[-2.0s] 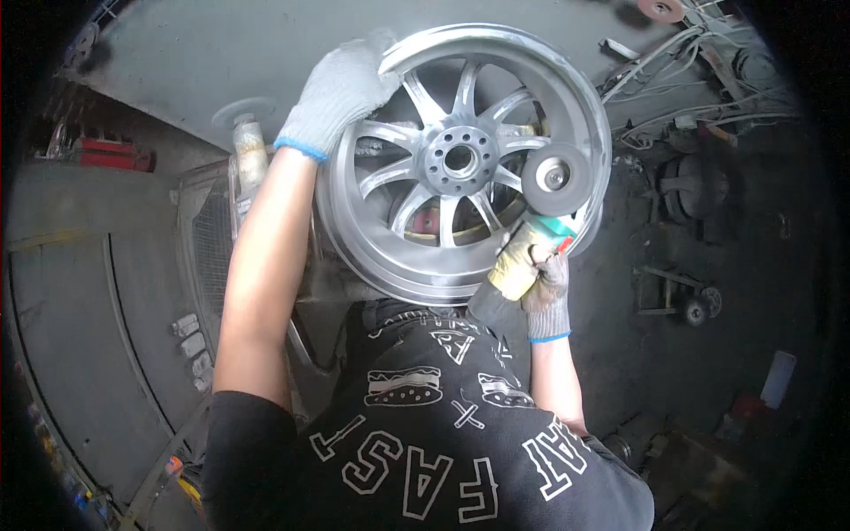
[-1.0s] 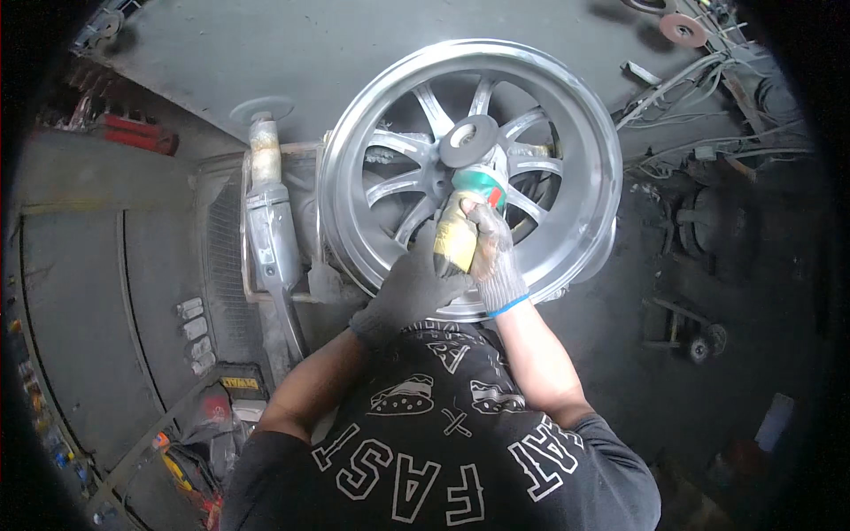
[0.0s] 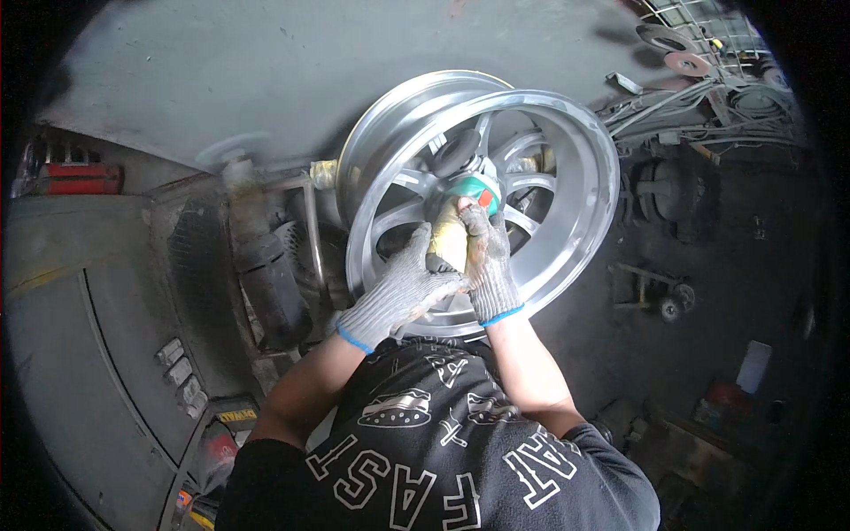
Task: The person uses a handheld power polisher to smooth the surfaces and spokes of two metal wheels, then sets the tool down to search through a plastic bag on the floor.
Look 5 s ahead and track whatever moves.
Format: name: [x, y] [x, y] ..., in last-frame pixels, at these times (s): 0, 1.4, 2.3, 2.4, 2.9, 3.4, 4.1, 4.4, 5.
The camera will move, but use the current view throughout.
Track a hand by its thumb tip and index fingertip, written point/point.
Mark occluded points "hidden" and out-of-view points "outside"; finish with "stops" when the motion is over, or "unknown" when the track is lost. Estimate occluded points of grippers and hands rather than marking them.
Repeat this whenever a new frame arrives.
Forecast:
green and yellow power polisher: [461, 206] [459, 207] [453, 204] [453, 205] [452, 203] [450, 203] [449, 200] [448, 195] [453, 205]
left hand: [465, 286]/[429, 234] [462, 286]/[428, 224] [450, 284]/[417, 226] [448, 286]/[414, 227] [449, 284]/[417, 225] [440, 279]/[410, 219] [441, 278]/[403, 218] [440, 273]/[401, 214] [449, 276]/[420, 225]
right hand: [463, 199]/[471, 194] [457, 199]/[467, 191] [455, 195]/[462, 185] [455, 198]/[460, 185] [457, 192]/[459, 182] [455, 190]/[452, 189] [459, 189]/[444, 188] [456, 185]/[443, 184] [457, 191]/[458, 186]

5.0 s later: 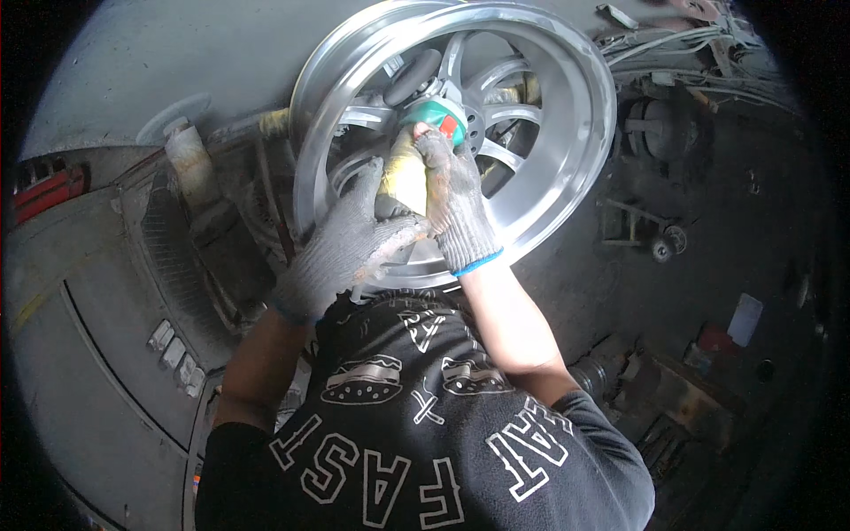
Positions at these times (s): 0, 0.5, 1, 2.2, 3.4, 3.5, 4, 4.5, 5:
left hand: [418, 222]/[383, 166] [422, 228]/[399, 177] [426, 234]/[399, 173] [422, 230]/[384, 168] [437, 236]/[403, 167] [431, 233]/[402, 161] [437, 242]/[401, 186] [432, 236]/[389, 178] [435, 236]/[392, 174]
right hand: [421, 124]/[424, 119] [431, 132]/[434, 129] [434, 133]/[437, 131] [428, 124]/[429, 118] [434, 134]/[432, 135] stops

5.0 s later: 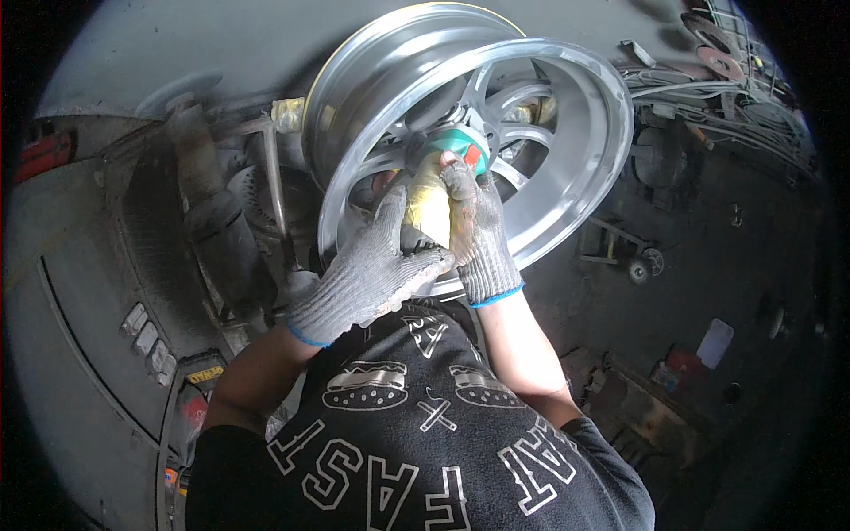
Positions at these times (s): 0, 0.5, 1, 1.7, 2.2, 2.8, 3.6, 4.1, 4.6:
green and yellow power polisher: [441, 167] [438, 164] [435, 165] [432, 160] [432, 164] [437, 165] [432, 161] [427, 158] [434, 162]
left hand: [447, 262]/[403, 188] [444, 259]/[395, 186] [443, 261]/[393, 184] [436, 254]/[387, 180] [431, 253]/[390, 186] [427, 257]/[396, 190] [435, 256]/[389, 183] [412, 254]/[383, 182] [428, 250]/[398, 185]
right hand: [450, 151]/[447, 149] [445, 150]/[441, 146] [444, 150]/[442, 142] [443, 145]/[431, 139] [441, 146]/[431, 148] [445, 148]/[442, 145] [441, 144]/[431, 144] [441, 143]/[425, 140] [443, 147]/[435, 142]

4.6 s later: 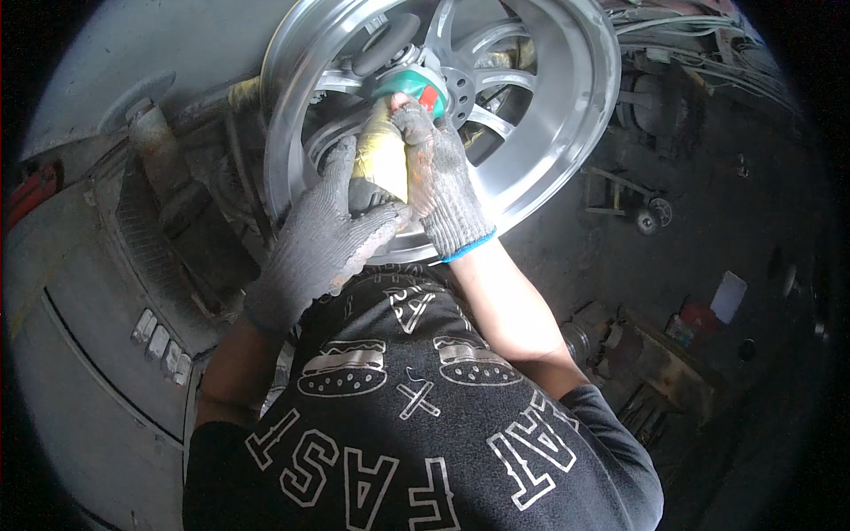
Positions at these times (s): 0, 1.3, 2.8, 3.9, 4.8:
green and yellow power polisher: [394, 114] [503, 235] [471, 388] [599, 275] [513, 347]
left hand: [398, 207]/[361, 144] [493, 306]/[457, 263] [468, 376]/[462, 354] [573, 304]/[570, 275] [505, 325]/[490, 316]
right hand: [401, 96]/[395, 94] [512, 256]/[500, 221] [476, 405]/[459, 370] [587, 277]/[581, 253] [509, 364]/[505, 342]

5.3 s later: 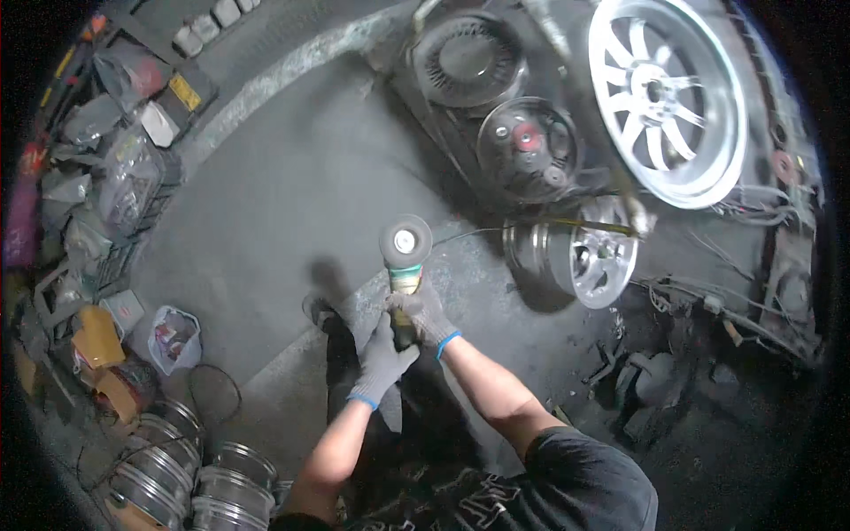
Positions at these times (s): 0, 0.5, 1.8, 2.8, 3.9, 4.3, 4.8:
green and yellow power polisher: [405, 272] [424, 197] [422, 209] stops
red abrasive disc: [526, 138] [526, 138] [445, 204] [181, 366] hidden hidden hidden
white plastic bag: [174, 339] [174, 339] [174, 339] [174, 339] [162, 355] stops
left hand: [403, 345]/[378, 317] [307, 445]/[299, 447] [387, 458]/[383, 458] [174, 367]/[165, 362] [158, 375]/[157, 372] [160, 378]/[157, 369] [164, 383]/[160, 372]
right hand: [391, 293]/[402, 274] [425, 215]/[436, 204] [460, 209]/[460, 201] [209, 366]/[211, 358] [189, 379]/[188, 375] [187, 368]/[176, 362] [180, 374]/[178, 369]

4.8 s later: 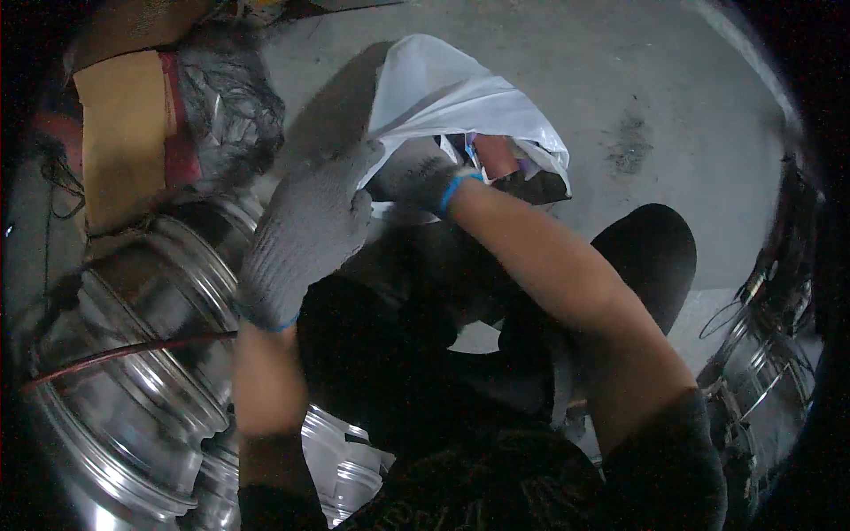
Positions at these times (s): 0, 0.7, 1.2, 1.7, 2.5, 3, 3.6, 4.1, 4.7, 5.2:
white plastic bag: [462, 126] [457, 139] [461, 144] [458, 114] [452, 114] [462, 117] stops
beige felt polishing disc: hidden hidden hidden [422, 138] [489, 127] [476, 99] [475, 100] [491, 113] [512, 99] [527, 109]
left hand: [354, 191]/[370, 149] [361, 213]/[385, 166] [362, 213]/[384, 169] [360, 166]/[376, 121] [386, 157]/[393, 114] [469, 112]/[442, 62] [435, 88]/[427, 52] [434, 100]/[433, 60] [457, 76]/[444, 41] [483, 157]/[447, 111]
right hand: [379, 191]/[370, 175] [401, 215]/[397, 208] [389, 187]/[391, 173] [436, 174]/[430, 164] [499, 189]/[509, 155] [527, 180]/[529, 133] [559, 111]/[544, 107] [583, 129]/[551, 118] [579, 127]/[558, 101] [565, 125]/[582, 86]

